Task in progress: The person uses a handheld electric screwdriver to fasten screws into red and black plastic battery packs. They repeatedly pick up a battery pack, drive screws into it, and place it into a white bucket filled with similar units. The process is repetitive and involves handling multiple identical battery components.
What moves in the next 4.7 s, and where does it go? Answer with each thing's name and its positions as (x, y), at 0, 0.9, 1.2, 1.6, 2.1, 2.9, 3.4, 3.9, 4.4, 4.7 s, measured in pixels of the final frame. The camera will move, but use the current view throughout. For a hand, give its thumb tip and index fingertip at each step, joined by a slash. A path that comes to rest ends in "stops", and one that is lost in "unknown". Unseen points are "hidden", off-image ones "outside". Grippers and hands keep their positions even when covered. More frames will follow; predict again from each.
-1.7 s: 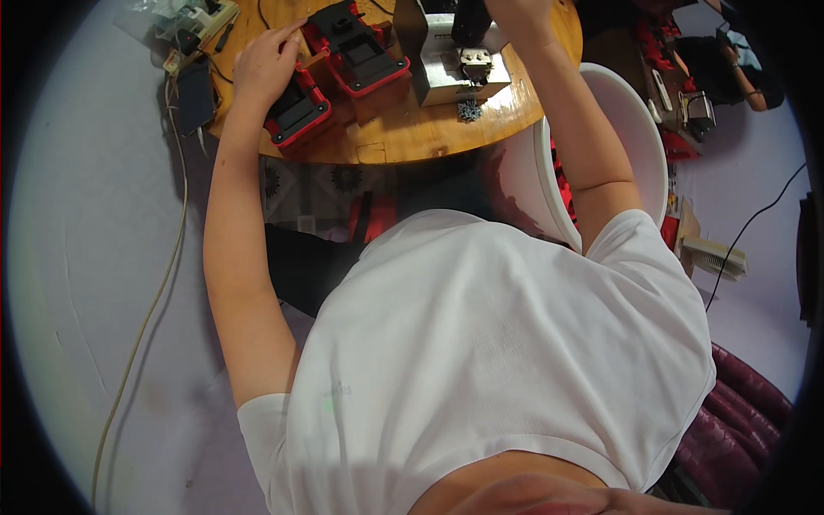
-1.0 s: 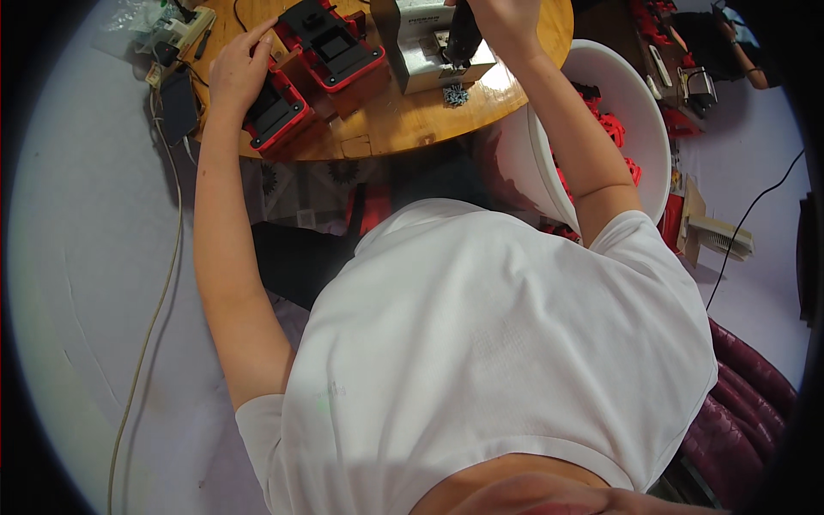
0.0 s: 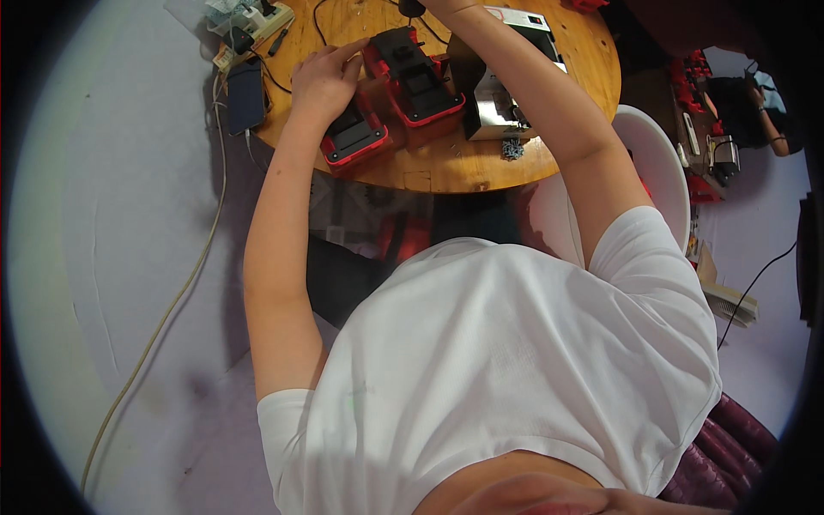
black electric screwdriver: (412, 6) (543, 95) (452, 44) (369, 27) (440, 47) (543, 98) (361, 31) (332, 39) (490, 76) (544, 94)
left hand: (358, 59)/(364, 43) (355, 53)/(360, 35) (351, 55)/(343, 41) (356, 57)/(344, 43) (357, 59)/(344, 45) (357, 63)/(327, 35) (361, 73)/(320, 56) (363, 75)/(315, 58) stops
right hand: outside (553, 28)/(566, 29) outside outside outside (550, 40)/(571, 38) outside outside outside (551, 29)/(574, 24)

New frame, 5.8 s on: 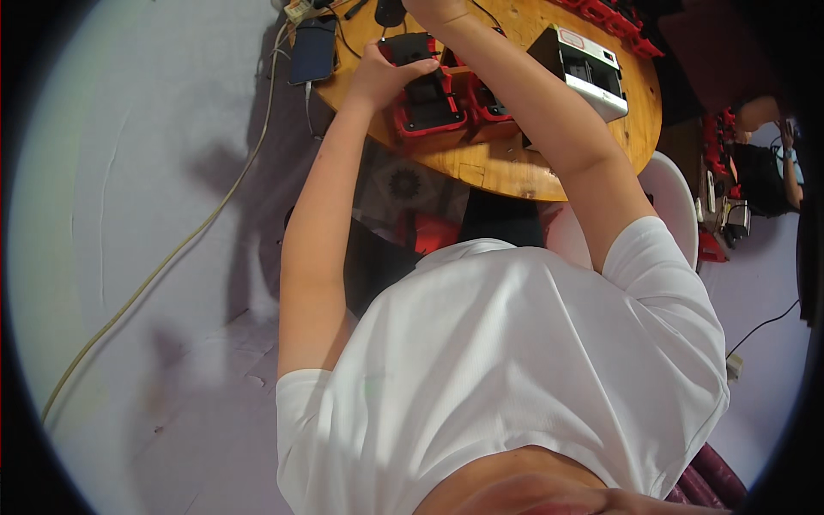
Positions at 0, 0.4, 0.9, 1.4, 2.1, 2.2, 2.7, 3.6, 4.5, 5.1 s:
black electric screwdriver: (390, 12) (381, 15) (531, 23) (624, 103) (497, 55) (485, 61) (477, 57) hidden (513, 81) (666, 125)
red and black battery pack: (489, 100) (489, 100) (489, 100) (479, 59) (434, 100) outside hidden hidden hidden hidden
red and black battery pack: (422, 90) (419, 90) (435, 101) (435, 101) (457, 99) (417, 9) hidden hidden hidden hidden
red and black battery pack: hidden hidden hidden hidden hidden hidden hidden (630, 30) outside (504, 55)
red and black battery pack: hidden hidden hidden hidden hidden hidden hidden (636, 16) outside (489, 53)
left hand: (437, 69)/(390, 51) (438, 71)/(391, 52) (466, 37)/outside (473, 12)/(434, 12) (436, 42)/(426, 71) outside (703, 252)/(689, 231) (629, 40)/(635, 22) unknown
right hand: outside outside outside (666, 9)/(646, 10) (477, 69)/(489, 54) (467, 61)/(483, 52) (457, 96)/(460, 75) (473, 121)/(476, 73) (506, 102)/(501, 70) (692, 88)/(688, 79)

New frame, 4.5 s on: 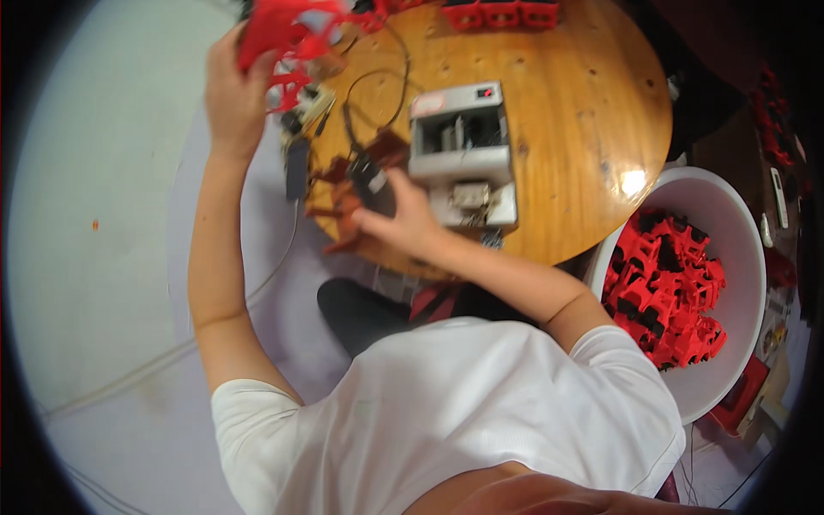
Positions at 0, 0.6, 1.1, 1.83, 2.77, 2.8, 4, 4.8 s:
black electric screwdriver: (375, 187) (429, 200) (430, 197) (421, 201) (455, 205) (457, 204) (362, 211) (445, 214)
red and black battery pack: (299, 23) (375, 158) (375, 169) (376, 172) (374, 195) stops
red and black battery pack: (286, 77) (319, 176) (314, 188) (340, 219) stops
left hand: (277, 49)/(252, 24) (391, 200)/(372, 175) (380, 230)/(360, 184) (385, 207)/(354, 161) (370, 139)/(352, 107) (357, 136)/(340, 109) (353, 153)/(355, 134) (357, 149)/(361, 126)
right hand: (356, 216)/(368, 178) (387, 138)/(418, 109) (388, 132)/(422, 117) (369, 155)/(417, 118) (437, 142)/(467, 127) (444, 142)/(476, 128) (315, 141)/(334, 112) (426, 152)/(453, 137)

